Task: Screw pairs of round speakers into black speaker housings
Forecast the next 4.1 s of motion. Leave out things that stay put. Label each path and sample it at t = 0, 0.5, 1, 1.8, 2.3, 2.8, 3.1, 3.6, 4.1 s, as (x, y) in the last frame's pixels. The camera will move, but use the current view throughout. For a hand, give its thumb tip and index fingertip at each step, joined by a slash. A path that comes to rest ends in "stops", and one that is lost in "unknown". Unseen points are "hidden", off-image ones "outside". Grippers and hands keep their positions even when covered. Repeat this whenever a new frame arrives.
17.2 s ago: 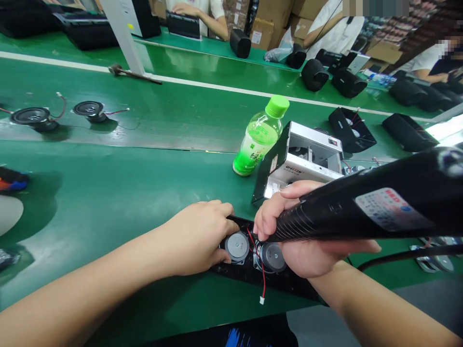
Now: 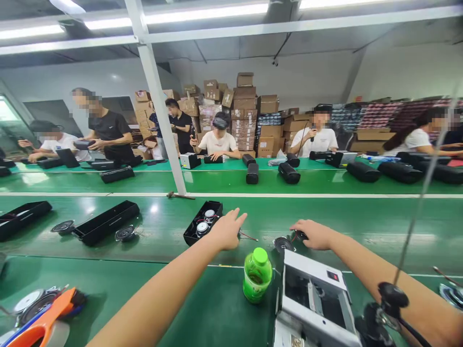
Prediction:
round speaker with red wire: hidden (217, 235) outside outside outside outside outside outside outside
round speaker with red wire: (299, 236) (321, 314) outside outside outside outside outside outside outside
left hand: (242, 234)/(245, 218) (221, 241)/(216, 228) outside outside outside outside outside outside outside

